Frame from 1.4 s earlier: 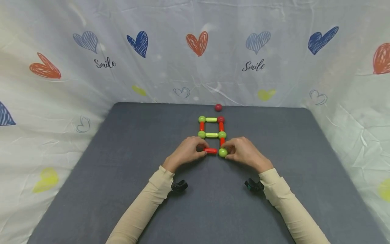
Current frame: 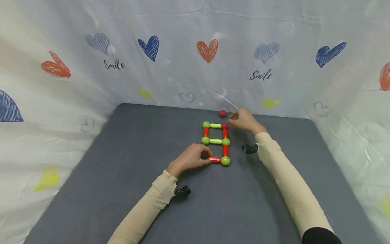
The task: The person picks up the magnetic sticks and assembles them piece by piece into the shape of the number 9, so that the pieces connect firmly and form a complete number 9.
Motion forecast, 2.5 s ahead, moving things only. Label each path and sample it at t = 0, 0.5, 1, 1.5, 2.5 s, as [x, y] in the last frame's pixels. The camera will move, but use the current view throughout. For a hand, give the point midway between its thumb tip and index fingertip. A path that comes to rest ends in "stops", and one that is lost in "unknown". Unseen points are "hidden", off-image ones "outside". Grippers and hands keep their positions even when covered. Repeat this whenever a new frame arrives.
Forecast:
red magnetic ball: [222, 114] [221, 112] [211, 118] [209, 139] [205, 148]
left hand: [209, 161] [210, 162] [205, 148] [207, 143] [203, 151]
right hand: [226, 120] [222, 115] [209, 121] [207, 143] [219, 157]

